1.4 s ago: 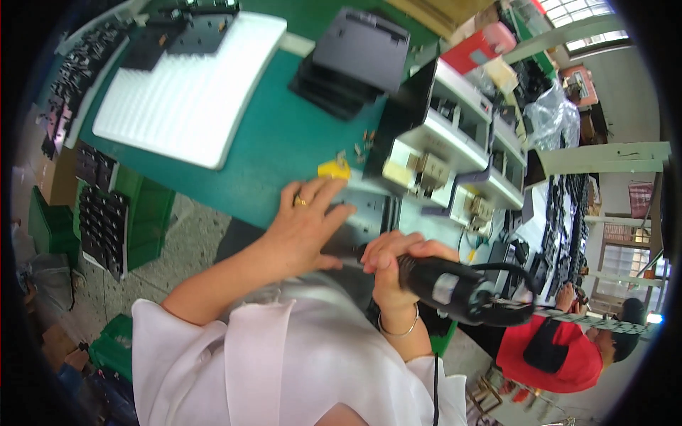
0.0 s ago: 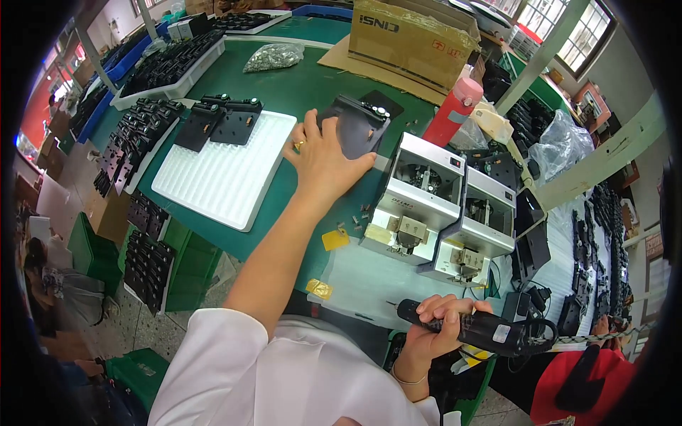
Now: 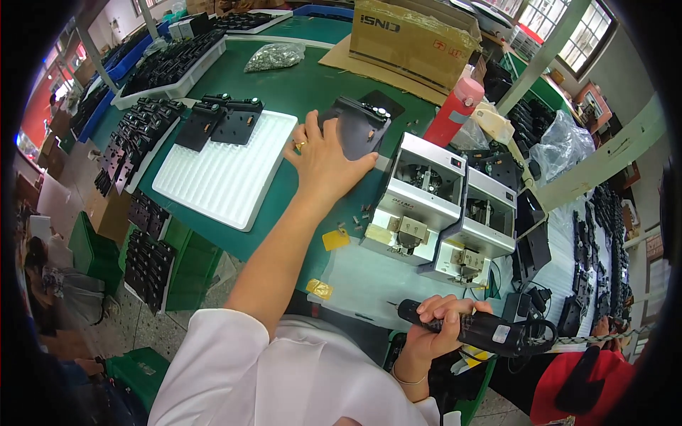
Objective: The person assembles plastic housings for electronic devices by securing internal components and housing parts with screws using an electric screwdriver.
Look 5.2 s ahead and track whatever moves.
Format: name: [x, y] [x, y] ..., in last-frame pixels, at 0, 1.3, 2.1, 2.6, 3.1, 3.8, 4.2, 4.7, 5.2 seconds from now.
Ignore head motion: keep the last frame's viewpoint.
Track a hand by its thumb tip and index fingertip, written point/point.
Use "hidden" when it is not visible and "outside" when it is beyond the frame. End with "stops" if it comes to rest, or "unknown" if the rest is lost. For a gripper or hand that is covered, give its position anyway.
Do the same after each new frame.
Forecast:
black electric screwdriver: [474, 328] [476, 319] [484, 274] [483, 263] [481, 218] [464, 214] [454, 286] [445, 298] [437, 303]
black plastic housing plate: [356, 127] [348, 142] stops
black plastic housing plate: [199, 125] [203, 127] [212, 168] [334, 281] [350, 280] stops
left hand: [369, 159]/[333, 124] [209, 149]/[187, 122] [211, 198]/[186, 149] [305, 318]/[322, 262] [322, 309]/[347, 270] [325, 313]/[344, 280] [353, 328]/[368, 314] [356, 325]/[370, 311] [358, 323]/[369, 311]
right hand: [454, 311]/[481, 297] [459, 302]/[486, 289] [468, 244]/[509, 231] [456, 233]/[502, 216] [439, 200]/[470, 176] [450, 213]/[476, 172] [428, 268]/[465, 243] [417, 281]/[455, 261] [411, 287]/[453, 271]

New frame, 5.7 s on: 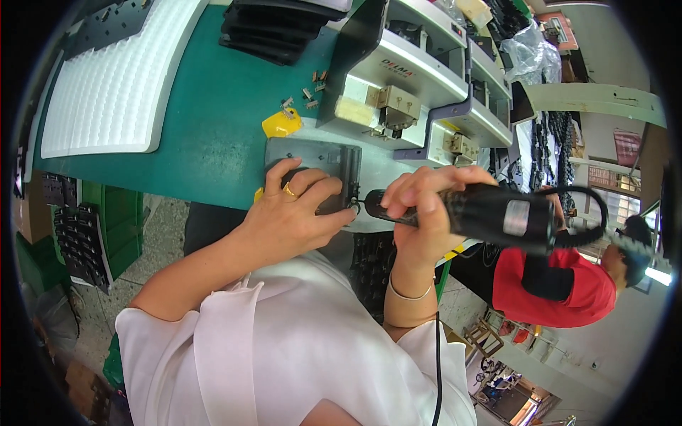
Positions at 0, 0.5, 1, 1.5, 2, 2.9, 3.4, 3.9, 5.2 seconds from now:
black electric screwdriver: [469, 211] [517, 186] [528, 123] [528, 129] [480, 246] [464, 260] [470, 253] [538, 238] [532, 240]
left hand: [329, 227]/[345, 219] [332, 224]/[352, 213] [333, 227]/[351, 213] [329, 223]/[352, 210] [329, 220]/[351, 208] [325, 220]/[347, 211] [323, 222]/[349, 210] [320, 219]/[348, 209] [348, 221]/[376, 202]
right hand: [423, 191]/[469, 166] [515, 143]/[547, 140] [487, 81]/[520, 69] [481, 92]/[514, 74] [447, 223]/[490, 197] [424, 236]/[473, 218] [422, 228]/[475, 215] [545, 211]/[563, 209] [552, 234]/[562, 219]

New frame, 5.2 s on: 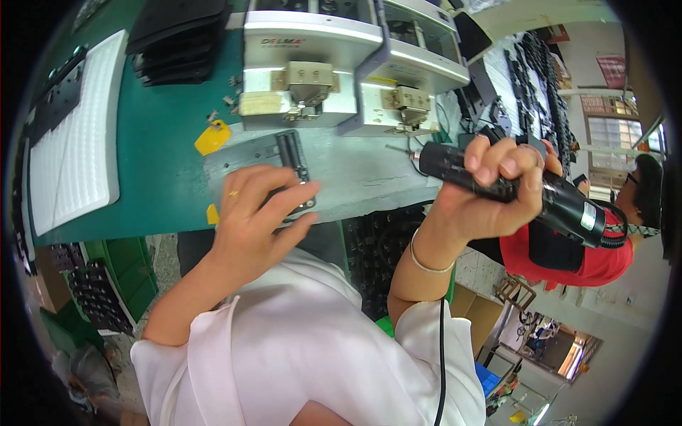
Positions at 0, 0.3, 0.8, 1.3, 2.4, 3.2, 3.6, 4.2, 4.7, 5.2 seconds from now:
black electric screwdriver: [517, 190] [475, 201] [453, 211] [424, 222] [378, 212] [372, 212] [353, 222] [524, 195] [521, 175] [521, 183]
left hand: [302, 215]/[316, 189] [330, 205]/[322, 182] [304, 205]/[299, 198] [287, 221]/[282, 204] [266, 221]/[265, 210] [271, 214]/[264, 214] [273, 221]/[269, 211] [272, 228]/[267, 212] [270, 226]/[264, 211] [269, 231]/[261, 213]
right hand: [540, 176]/[550, 153] [515, 192]/[528, 151] [468, 203]/[504, 144] [387, 219]/[448, 144] [319, 206]/[378, 147] [294, 201]/[350, 141] [265, 208]/[311, 171] [535, 166]/[538, 161] [512, 138]/[547, 134] [523, 158]/[550, 144]

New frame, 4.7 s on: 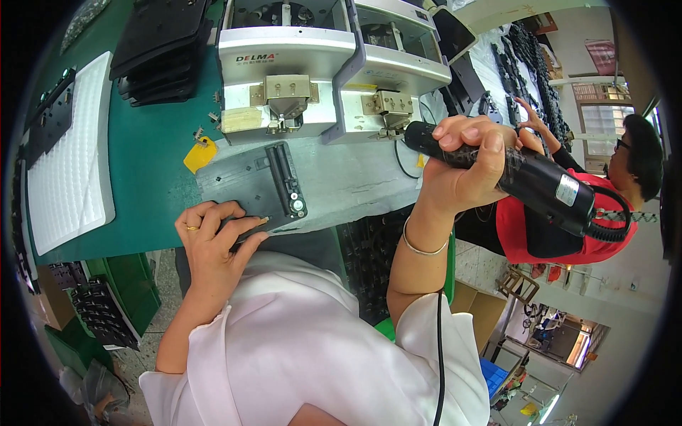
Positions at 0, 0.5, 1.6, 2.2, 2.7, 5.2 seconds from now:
black electric screwdriver: [506, 173] [507, 181] [345, 231] [294, 238] [285, 249] [403, 194]
black plastic housing plate: [253, 190] [250, 192] [251, 194] [255, 189] [257, 185] [154, 18]
left hand: [261, 238]/[254, 224] [260, 243]/[250, 226] [257, 240]/[248, 217] [259, 242]/[252, 220] [259, 236]/[253, 220] outside
right hand: [494, 135]/[532, 128] [507, 155]/[536, 139] [298, 232]/[350, 150] [258, 235]/[283, 167] [255, 241]/[280, 176] [370, 184]/[398, 147]

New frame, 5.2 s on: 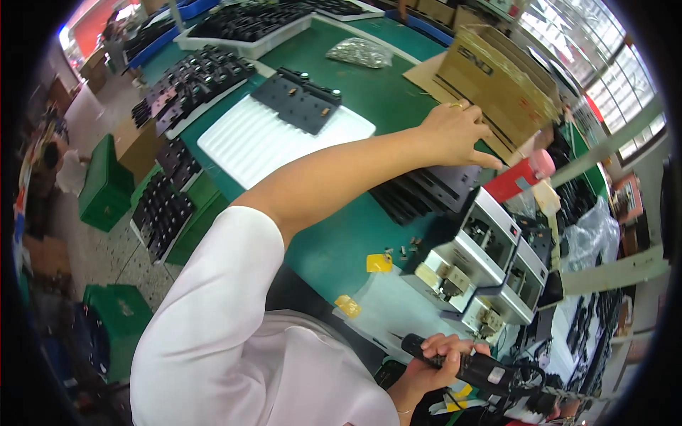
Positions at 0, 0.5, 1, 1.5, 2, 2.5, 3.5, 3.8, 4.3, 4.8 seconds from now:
black electric screwdriver: [467, 365] [477, 366] [512, 346] [511, 330] [511, 331] [509, 334] [501, 365] [492, 366] [479, 372] [473, 356]
black plastic housing plate: [311, 108] [309, 113] [301, 103] [305, 103] [303, 104] [304, 105] [306, 112] [361, 260] [381, 307] [375, 303]
left hand: [490, 168]/[481, 136] [346, 104]/[316, 81] [332, 99]/[310, 71] [334, 103]/[313, 74] [326, 105]/[313, 73] [323, 105]/[312, 70] [318, 115]/[315, 65] [338, 287]/[390, 246] [366, 334]/[415, 311] [368, 337]/[386, 335]
right hand: [459, 350]/[481, 342] [471, 350]/[490, 342] [522, 340]/[547, 325] [509, 308]/[542, 302] [507, 308]/[540, 302] [507, 311]/[540, 308] [507, 358]/[528, 343] [502, 361]/[530, 344] [483, 363]/[513, 347] [466, 343]/[497, 329]

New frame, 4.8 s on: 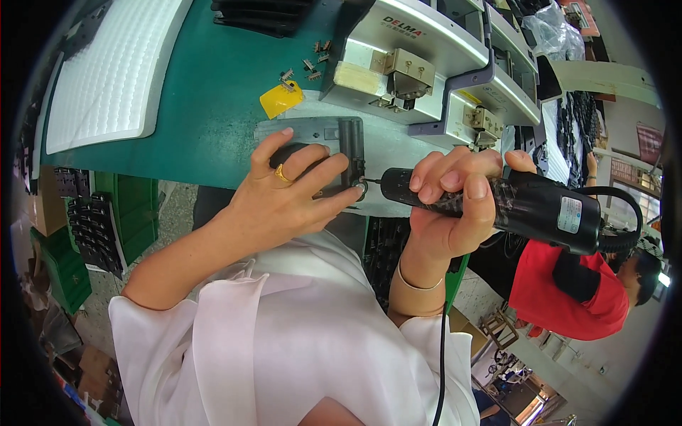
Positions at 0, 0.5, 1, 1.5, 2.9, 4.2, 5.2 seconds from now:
black electric screwdriver: [499, 202] [491, 202] [488, 208] [495, 225] [492, 218] [530, 204] [555, 150]
left hand: [327, 207]/[348, 195] [329, 203]/[349, 195] [326, 203]/[353, 197] [343, 197]/[346, 180] [339, 197]/[346, 182] [354, 199]/[357, 193] [348, 203]/[360, 192]
right hand: [484, 182]/[518, 147] [473, 180]/[513, 148] [476, 186]/[519, 155] [515, 219]/[553, 182] [495, 206]/[532, 167] [546, 188]/[572, 164] [522, 85]/[567, 87]

